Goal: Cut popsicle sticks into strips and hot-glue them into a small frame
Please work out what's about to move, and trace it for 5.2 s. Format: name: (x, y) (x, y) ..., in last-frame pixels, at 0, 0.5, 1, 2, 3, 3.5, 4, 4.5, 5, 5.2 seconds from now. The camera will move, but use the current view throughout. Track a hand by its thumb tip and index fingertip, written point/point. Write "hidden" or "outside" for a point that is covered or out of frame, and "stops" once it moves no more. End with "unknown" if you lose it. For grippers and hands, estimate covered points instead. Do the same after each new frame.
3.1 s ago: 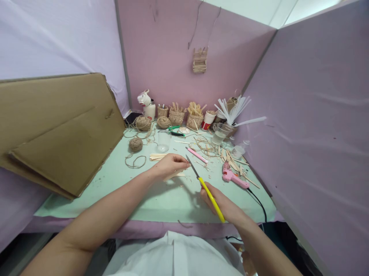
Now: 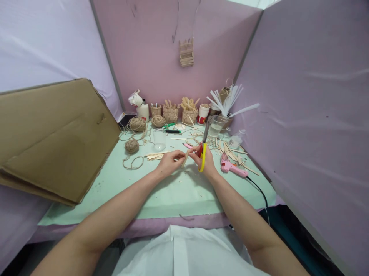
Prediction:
yellow and red scissors: (204, 147) (203, 149) (206, 149) (202, 150) (197, 149) (208, 146) (206, 162) (207, 179) (208, 182) (209, 184)
wooden popsicle stick: (186, 159) (187, 163) (187, 163) (185, 159) (182, 163) (182, 165) (180, 163) (182, 168) (180, 176) (180, 178)
left hand: (185, 158)/(188, 158) (186, 159)/(190, 160) (188, 160)/(191, 163) (187, 159)/(188, 162) (186, 161)/(188, 162) (189, 155)/(191, 154) (190, 157)/(189, 159) (193, 162)/(191, 166) (195, 167)/(193, 170) (196, 170)/(195, 171)
right hand: (189, 153)/(198, 151) (188, 154)/(197, 153) (189, 154)/(198, 153) (188, 155)/(197, 154) (187, 155)/(193, 153) (191, 154)/(200, 153) (197, 166)/(204, 170) (202, 184)/(209, 191) (203, 185)/(209, 193) (203, 190)/(214, 199)

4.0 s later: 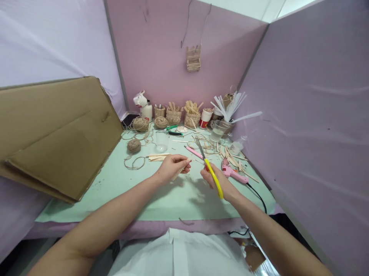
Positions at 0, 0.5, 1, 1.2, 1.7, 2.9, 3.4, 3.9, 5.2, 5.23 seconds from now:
yellow and red scissors: (209, 166) (209, 183) (210, 186) (211, 188) (212, 193) (198, 173) (198, 174) (202, 179) (213, 165) (214, 164)
wooden popsicle stick: (184, 166) (185, 171) (183, 179) (183, 181) (184, 184) (181, 167) (182, 170) (183, 176) (193, 181) (193, 181)
left hand: (193, 160)/(191, 162) (196, 166)/(193, 169) (197, 170)/(195, 173) (198, 173)/(197, 175) (200, 177)/(198, 179) (188, 157)/(190, 158) (190, 159)/(191, 162) (194, 163)/(193, 165) (201, 180)/(200, 184) (201, 180)/(200, 184)
right hand: (199, 170)/(206, 174) (204, 188)/(211, 195) (205, 189)/(210, 198) (205, 194)/(215, 204) (207, 200)/(214, 209) (196, 182)/(198, 174) (194, 183)/(200, 178) (197, 185)/(203, 188) (198, 176)/(208, 174) (198, 176)/(209, 174)

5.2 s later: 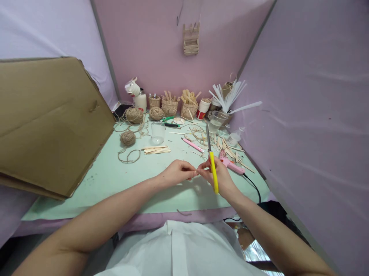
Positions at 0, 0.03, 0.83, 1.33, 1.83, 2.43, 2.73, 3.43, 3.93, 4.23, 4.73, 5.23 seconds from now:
yellow and red scissors: (212, 157) (212, 156) (221, 156) (221, 152) (212, 162) (202, 173) (201, 174) (203, 177) (207, 177) (207, 177) (207, 178) (211, 180)
wooden popsicle stick: (191, 173) (191, 173) (185, 182) (191, 169) (185, 172) (186, 174) (186, 175) (186, 179) (185, 178) stops
left hand: (199, 172)/(198, 176) (199, 172)/(198, 176) (195, 177)/(195, 180) (199, 167)/(200, 168) (194, 160)/(195, 162) (194, 158)/(193, 161) (194, 158)/(193, 161) (196, 160)/(194, 164) (197, 162)/(196, 166) (197, 163)/(195, 167) (197, 165)/(195, 168) (197, 166)/(196, 169)
right hand: (196, 169)/(206, 166) (196, 169)/(206, 166) (199, 173)/(210, 168) (198, 161)/(210, 161) unknown

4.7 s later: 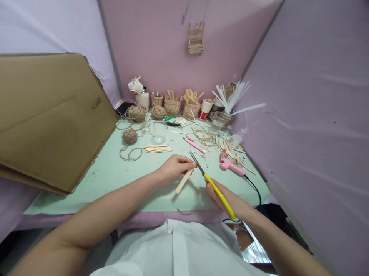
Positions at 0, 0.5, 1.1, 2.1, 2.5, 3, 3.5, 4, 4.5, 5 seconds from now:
yellow and red scissors: (209, 179) (213, 180) (211, 181) (213, 183) (210, 180) (210, 178) (224, 155) (218, 149) (211, 149) (209, 162)
wooden popsicle stick: (184, 180) (185, 180) (184, 179) (182, 180) (185, 180) (185, 178) (185, 174) (188, 173) (188, 174) (186, 169)
left hand: (198, 165)/(196, 168) (199, 166)/(198, 169) (199, 166)/(197, 170) (199, 168)/(197, 171) (200, 163)/(197, 167) (199, 163)/(196, 166) (197, 163)/(198, 165) (197, 162)/(198, 163) (195, 164)/(193, 164) (194, 157)/(192, 154)
right hand: (203, 185)/(211, 193) (211, 184)/(213, 195) (208, 187)/(213, 194) (211, 187)/(215, 199) (207, 186)/(211, 195) (206, 181)/(212, 193) (204, 167)/(213, 167) (196, 161)/(209, 158) (195, 160)/(204, 157) (199, 169)/(207, 171)

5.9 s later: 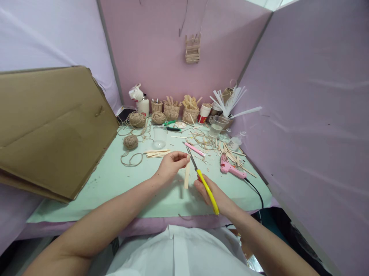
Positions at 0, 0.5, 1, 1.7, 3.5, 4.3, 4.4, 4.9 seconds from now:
yellow and red scissors: (200, 175) (199, 175) (204, 173) (206, 135) (203, 136) (202, 142) (202, 139) (197, 138)
wooden popsicle stick: (187, 174) (187, 175) (185, 175) (172, 155) hidden hidden hidden hidden
bunch of trimmed popsicle sticks: (157, 153) (157, 153) (157, 153) hidden (162, 142) (173, 158) (174, 157) (166, 154)
left hand: (192, 158)/(190, 158) (191, 158)/(189, 158) (193, 160)/(191, 159) (183, 143)/(180, 144) (166, 146)/(166, 140) (170, 160)/(172, 158) (169, 160)/(172, 158) (165, 157)/(163, 156)
right hand: (193, 182)/(199, 187) (195, 178)/(199, 188) (199, 179)/(203, 188) (202, 132)/(200, 145) (198, 137)/(197, 144) (206, 146)/(205, 143) (205, 144)/(205, 141) (196, 137)/(200, 132)

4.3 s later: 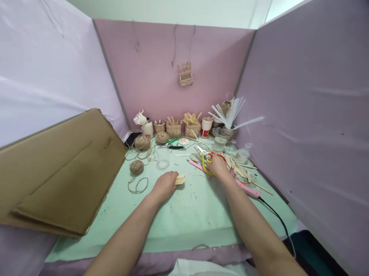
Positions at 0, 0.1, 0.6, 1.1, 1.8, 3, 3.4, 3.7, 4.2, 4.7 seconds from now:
pink hot glue gun: (243, 187) (243, 187) (243, 187) (243, 187) (243, 187) (239, 183) (235, 179) (239, 171) (219, 178) (205, 189)
clear plastic cup: (163, 158) (163, 158) (163, 158) (164, 159) (184, 180) stops
bunch of trimmed popsicle sticks: (179, 180) (179, 179) (171, 176) (165, 175) (170, 172) (166, 178) stops
wooden popsicle stick: hidden hidden hidden hidden hidden (164, 164) (158, 157) (161, 166) (161, 172) (158, 167)
left hand: (176, 183)/(178, 180) (175, 182)/(178, 180) (171, 179)/(169, 177) (166, 179)/(164, 176) (172, 176)/(169, 170) (163, 164)/(162, 164) (157, 162)/(158, 159) (168, 165)/(164, 163) (156, 156)/(160, 153) (158, 161)/(159, 160)
right hand: (211, 163)/(211, 158) (211, 160)/(210, 156) (200, 154)/(204, 148) (162, 155)/(169, 137) (182, 183)/(189, 159) (240, 188)/(241, 182) (236, 183)/(236, 179) (239, 171)/(231, 170) (222, 179)/(212, 180) (208, 192)/(198, 196)

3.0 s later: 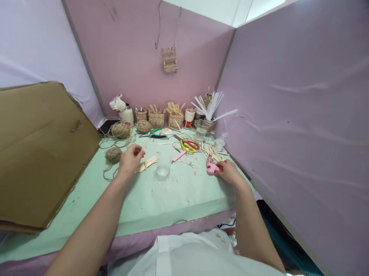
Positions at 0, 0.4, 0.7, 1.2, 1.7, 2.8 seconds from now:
pink hot glue gun: (214, 168) (211, 163) (215, 154) (198, 159) (185, 169) (179, 178)
wooden popsicle stick: (145, 151) (137, 144) (140, 154) (140, 158) (137, 152) (143, 171)
left hand: (143, 152)/(142, 151) (136, 150)/(137, 147) (148, 153)/(144, 151) (136, 141)/(140, 140) (137, 146)/(139, 145) (142, 170)/(146, 165)
right hand: (215, 172)/(216, 168) (212, 167)/(212, 164) (215, 155)/(208, 155) (199, 160)/(191, 162) (187, 171)/(177, 177) (181, 183)/(171, 188)

